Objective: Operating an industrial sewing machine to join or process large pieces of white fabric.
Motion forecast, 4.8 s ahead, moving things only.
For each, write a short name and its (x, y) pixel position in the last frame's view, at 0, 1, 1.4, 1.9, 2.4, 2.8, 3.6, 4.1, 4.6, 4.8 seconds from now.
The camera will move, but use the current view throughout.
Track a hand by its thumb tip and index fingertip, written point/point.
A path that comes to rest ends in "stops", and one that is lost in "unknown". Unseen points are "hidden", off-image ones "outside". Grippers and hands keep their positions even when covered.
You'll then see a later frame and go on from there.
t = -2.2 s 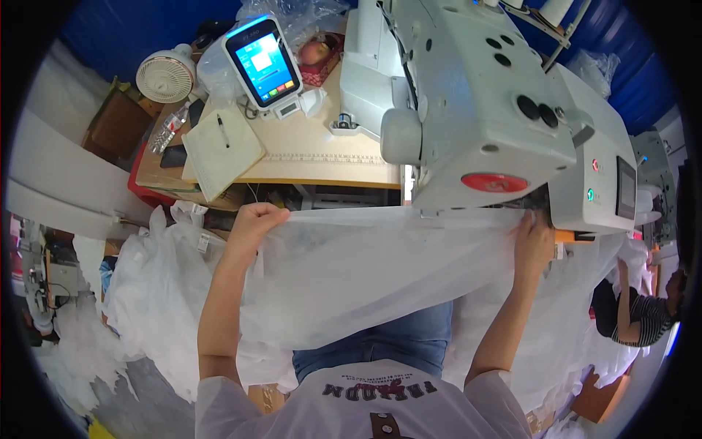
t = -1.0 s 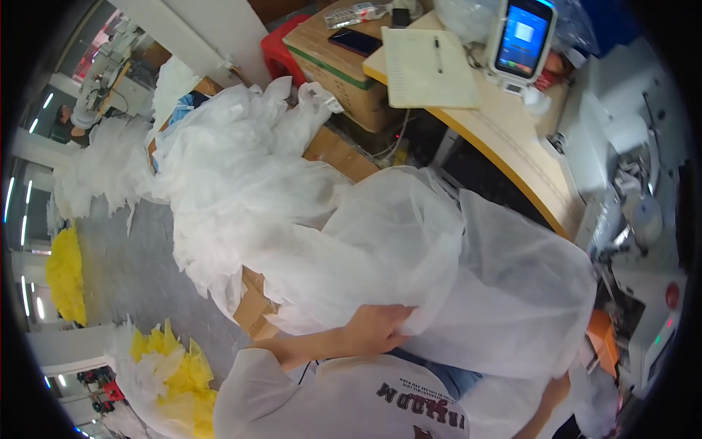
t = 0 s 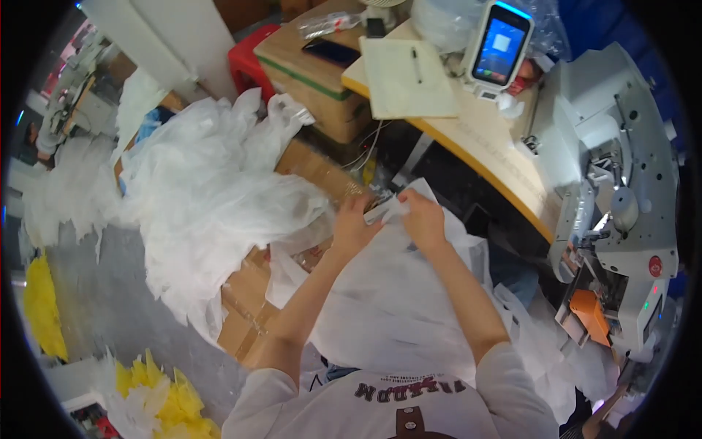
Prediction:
white translucent fabric piece: (393, 294) (482, 285) (486, 267) (469, 271) (468, 267) (495, 283) (502, 268) (479, 273) (495, 296) (511, 286)
left hand: (373, 218)/(371, 203) (393, 180)/(392, 180) (395, 156)/(391, 158) (284, 207)/(277, 206) (300, 165)/(296, 169) (365, 150)/(357, 159) (336, 187)/(338, 185) (293, 184)/(293, 188) (336, 170)/(336, 168) (369, 147)/(359, 151)
right hand: (406, 214)/(402, 203) (572, 282)/(572, 277) (565, 278)/(562, 276) (571, 278)/(571, 277) (559, 276)/(572, 275) (583, 297)/(582, 300) (598, 302)/(602, 302) (567, 283)/(567, 285) (573, 326)/(571, 324) (586, 301)/(588, 299)

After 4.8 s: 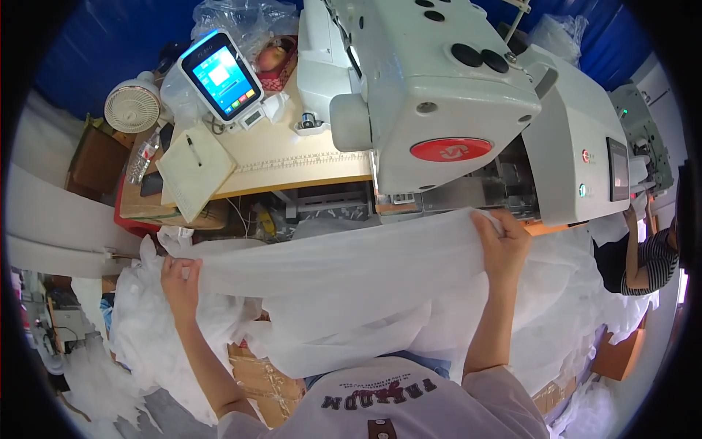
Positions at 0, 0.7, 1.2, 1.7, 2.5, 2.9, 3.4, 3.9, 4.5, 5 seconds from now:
white translucent fabric piece: (351, 280) (385, 264) (385, 271) (380, 289) (390, 264) (404, 262) (360, 259) (453, 264) (491, 322) (491, 322)
white translucent fabric piece: hidden hidden hidden hidden hidden hidden hidden hidden (259, 326) (329, 322)
left hand: (188, 256)/(186, 263) (213, 262)/(207, 254) (188, 291)/(187, 294) (212, 282)/(206, 282) (225, 246)/(223, 255) (230, 262)/(227, 257) (206, 271)/(204, 271) (207, 317)/(205, 318) (237, 309)/(241, 306) (308, 336)/(292, 312)
right hand: (483, 213)/(487, 208) (505, 192)/(515, 190) (435, 209)/(456, 192) (461, 244)/(460, 239) (501, 199)/(505, 204) (498, 202)/(505, 205) (405, 270)/(417, 254) (551, 307)/(557, 304) (289, 291)/(275, 275) (440, 307)/(437, 297)

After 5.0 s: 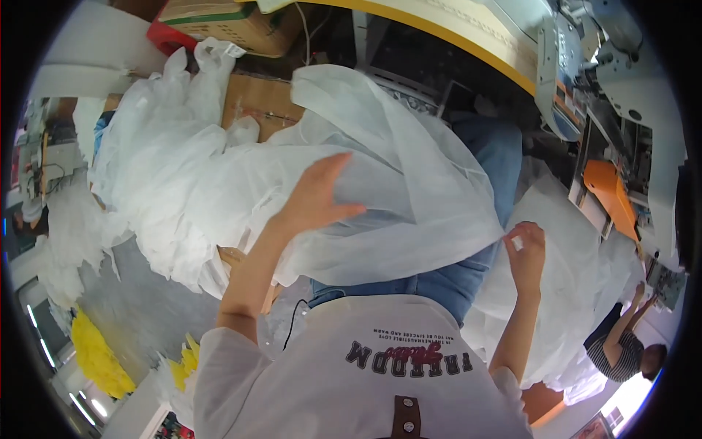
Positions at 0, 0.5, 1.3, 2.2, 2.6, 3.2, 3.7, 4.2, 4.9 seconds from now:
white translucent fabric piece: (389, 198) (375, 211) (421, 192) (464, 198) (475, 192) (452, 153) (445, 142) (403, 137) (483, 146)
left hand: (360, 203)/(352, 165) (279, 260)/(286, 247) (303, 154)/(304, 133) (370, 165)/(371, 163) (440, 135)/(458, 121) (283, 51)/(292, 42) (252, 72)/(258, 60) (228, 77)/(227, 75) (345, 10)/(347, 19)
right hand: (504, 243)/(509, 230) (454, 274)/(454, 238) (546, 243)/(532, 252) (566, 213)/(559, 214) (561, 181)/(556, 183) (588, 138)/(584, 142) (580, 140)/(580, 133) (581, 140)/(587, 136) (605, 175)/(599, 174)

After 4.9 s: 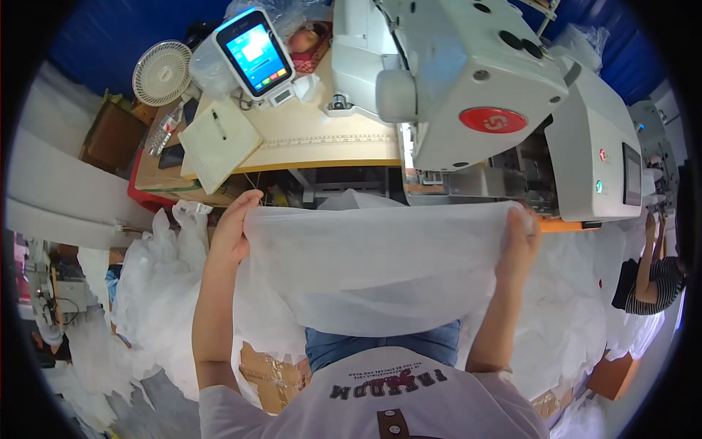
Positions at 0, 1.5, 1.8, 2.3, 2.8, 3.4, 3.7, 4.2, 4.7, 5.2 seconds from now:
white translucent fabric piece: (373, 266) (395, 262) (419, 271) (382, 264) (386, 257) (360, 269) (346, 272) (366, 276) (369, 262) (374, 277)
left hand: (253, 197)/(257, 202) (210, 287)/(212, 281) (214, 250)/(216, 253) (230, 236)/(225, 240) (267, 214)/(266, 216) (198, 293)/(195, 288) (191, 255)/(190, 252) (231, 229)/(232, 234) (279, 211)/(269, 212) (218, 305)/(216, 306)
right hand: (512, 210)/(511, 209) (419, 206)/(441, 203) (477, 242)/(478, 238) (486, 207)/(494, 211) (536, 184)/(541, 187) (479, 204)/(485, 196) (445, 202)/(457, 193) (502, 215)/(508, 218) (536, 189)/(542, 195) (568, 201)/(559, 198)

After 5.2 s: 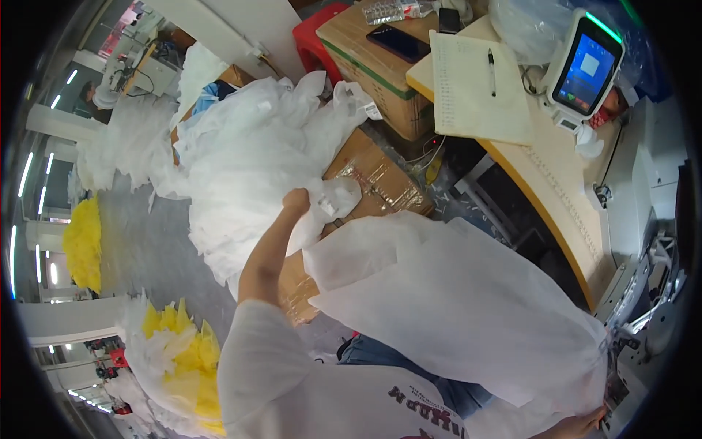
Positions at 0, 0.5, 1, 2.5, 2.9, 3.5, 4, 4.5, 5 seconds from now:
white translucent fabric piece: (461, 307) (486, 286) (508, 415) outside hidden hidden hidden hidden hidden
white translucent fabric piece: (307, 209) (352, 201) (501, 336) (505, 301) (480, 291) (508, 346) (541, 352) (538, 339) (507, 319)
left hand: (311, 198)/(308, 196) (400, 210)/(403, 203) (434, 341)/(463, 332) (465, 206)/(465, 200) (364, 204)/(367, 198) (421, 179)/(421, 182) (485, 216)/(470, 220) (427, 226)/(422, 226) (358, 185)/(362, 184)
right hand: (605, 408)/(604, 400) (529, 377)/(539, 371) outside/(564, 436) (587, 407)/(589, 405) (566, 431)/(562, 428) (577, 402)/(572, 403) (602, 391)/(600, 396) (608, 394)/(614, 396) (586, 361)/(589, 361)

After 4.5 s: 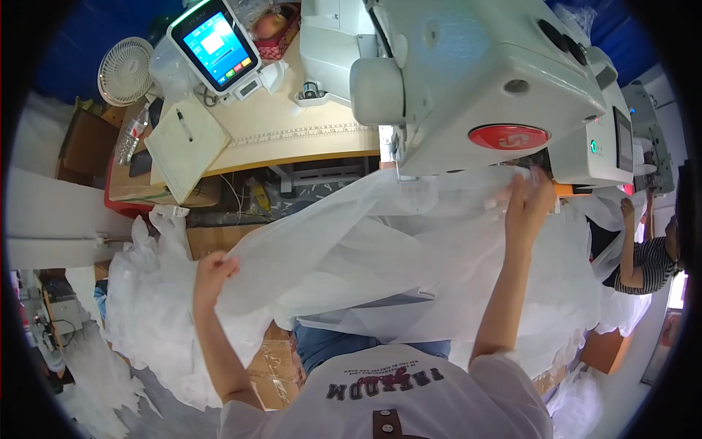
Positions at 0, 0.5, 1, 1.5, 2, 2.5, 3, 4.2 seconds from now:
white translucent fabric piece: (362, 241) (315, 259) (346, 274) (352, 258) (368, 245) (343, 249) (342, 262) (378, 256)
left hand: (232, 261)/(231, 263) (177, 282)/(180, 279) (215, 262)/(217, 264) (187, 255)/(188, 254) (226, 238)/(223, 240) (201, 291)/(201, 292) (200, 250)/(197, 242) (273, 289)/(267, 289)
right hand: (527, 179)/(539, 171) (448, 195)/(461, 189) (490, 229)/(490, 230) (485, 194)/(486, 208) (526, 160)/(528, 169) (461, 184)/(478, 170) (452, 202)/(467, 181) (543, 179)/(546, 169)

